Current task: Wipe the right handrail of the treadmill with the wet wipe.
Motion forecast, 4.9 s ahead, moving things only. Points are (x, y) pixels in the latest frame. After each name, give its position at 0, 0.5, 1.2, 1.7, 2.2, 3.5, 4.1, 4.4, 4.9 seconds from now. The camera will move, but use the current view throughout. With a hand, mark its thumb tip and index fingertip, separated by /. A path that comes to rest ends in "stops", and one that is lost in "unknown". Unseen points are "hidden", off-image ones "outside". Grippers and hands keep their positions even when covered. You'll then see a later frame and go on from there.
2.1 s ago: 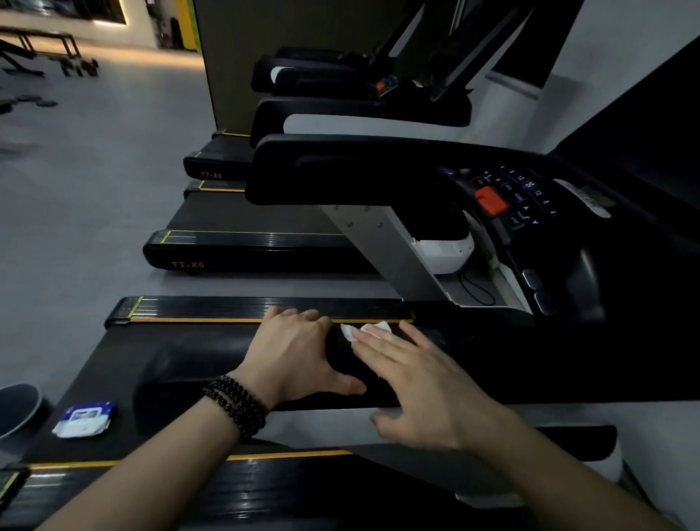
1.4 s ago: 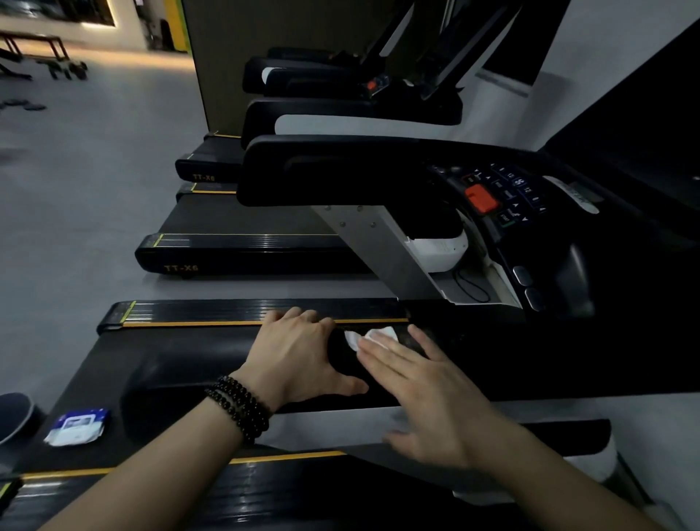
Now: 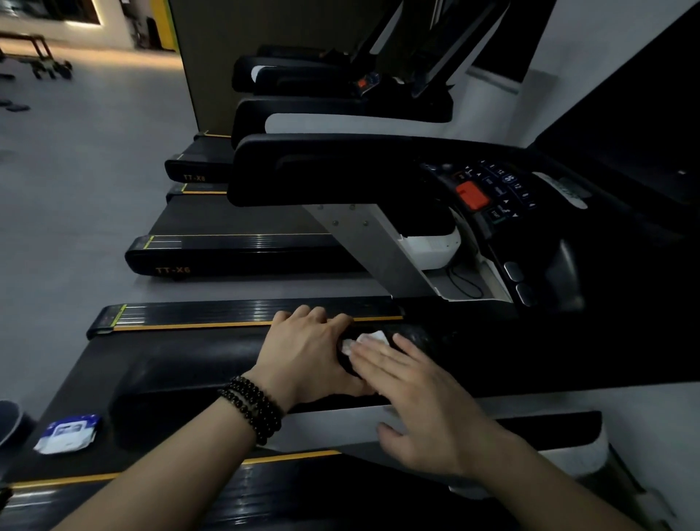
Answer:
white wet wipe: (365, 342) (391, 350) (395, 352) (400, 333) (394, 337) (471, 346) (434, 328) (447, 324) (435, 334)
left hand: (375, 383)/(345, 333) (388, 386)/(354, 334) (388, 387)/(353, 336) (386, 387)/(352, 337) (388, 388)/(354, 337) (427, 385)/(386, 335) (427, 385)/(381, 334) stops
right hand: (375, 425)/(350, 346) (399, 444)/(380, 361) (412, 447)/(383, 364) (412, 417)/(387, 341) (401, 429)/(378, 346) (465, 409)/(458, 328) (442, 409)/(420, 333) (454, 399)/(433, 325) (447, 422)/(422, 342)

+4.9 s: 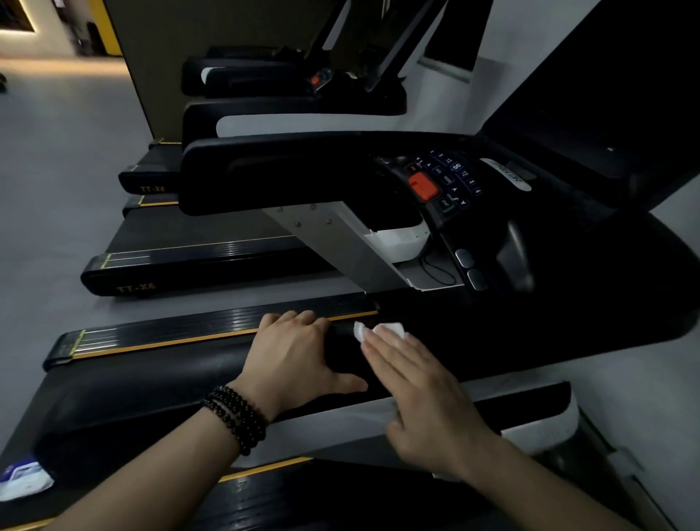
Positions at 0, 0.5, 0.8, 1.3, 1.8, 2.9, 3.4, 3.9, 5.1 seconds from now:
white wet wipe: (380, 331) (389, 334) (374, 312) (348, 316) (334, 331) (477, 270) (614, 251) (630, 270) (549, 297)
left hand: (370, 384)/(329, 335) (354, 386)/(309, 335) (351, 387)/(306, 340) (342, 379)/(304, 346) (347, 380)/(307, 345) (457, 319)/(420, 245) (578, 312)/(538, 233) (596, 333)/(550, 265) (522, 359)/(481, 313)
right hand: (396, 418)/(367, 341) (398, 409)/(376, 343) (352, 359)/(356, 302) (327, 377)/(328, 321) (325, 408)/(316, 343) (466, 345)/(461, 271) (569, 328)/(585, 244) (597, 341)/(609, 265) (543, 355)/(532, 291)

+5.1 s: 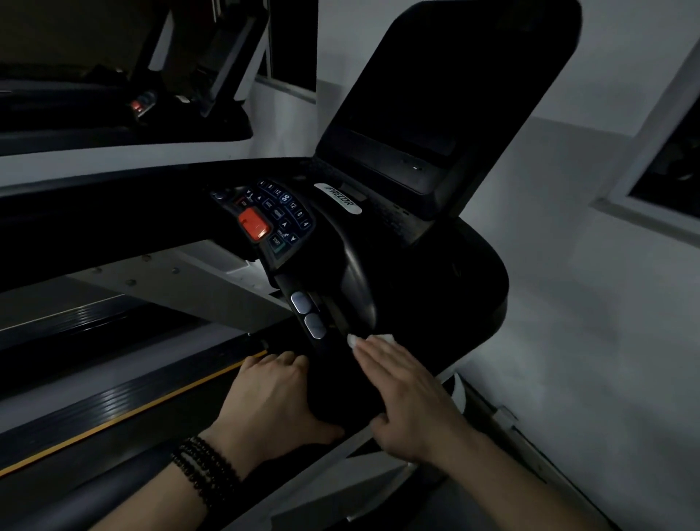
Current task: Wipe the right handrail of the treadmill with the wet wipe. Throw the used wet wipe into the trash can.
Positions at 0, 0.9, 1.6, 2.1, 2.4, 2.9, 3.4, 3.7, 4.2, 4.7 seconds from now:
white wet wipe: (371, 340) (356, 356) (319, 335) (199, 307) (36, 345) outside hidden hidden hidden hidden
left hand: (349, 429)/(311, 376) (348, 428)/(314, 365) (330, 408)/(284, 344) (151, 425)/(63, 363) outside unknown
right hand: (375, 409)/(354, 338) (377, 428)/(347, 363) (343, 408)/(313, 341) (214, 397)/(178, 321) outside unknown

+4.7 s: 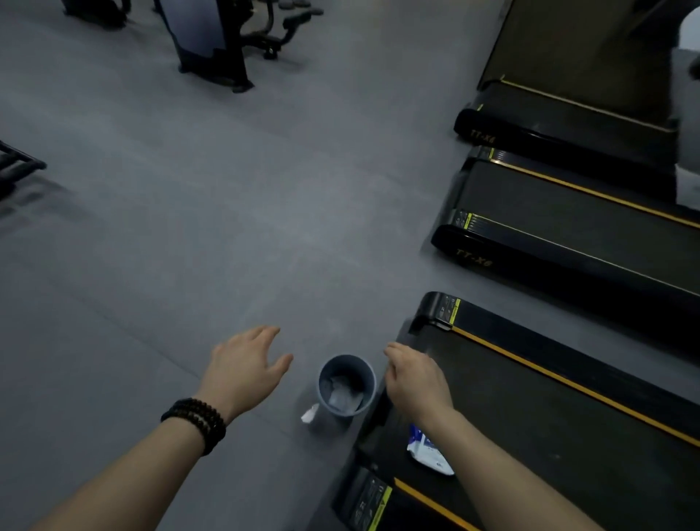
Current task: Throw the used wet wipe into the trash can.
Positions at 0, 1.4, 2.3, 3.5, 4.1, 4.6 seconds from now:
white wet wipe: (311, 414) (311, 414) (311, 414) (299, 429) (328, 382) (341, 378)
left hand: (290, 347)/(276, 322) (323, 349)/(306, 316) (302, 424)/(293, 408) (295, 432)/(289, 419) (316, 394)/(310, 376) (326, 381)/(321, 364)
right hand: (394, 369)/(389, 364) (416, 357)/(409, 341) (322, 422)/(323, 421) (309, 429)/(308, 426) (335, 383)/(334, 380) (352, 372)/(350, 359)

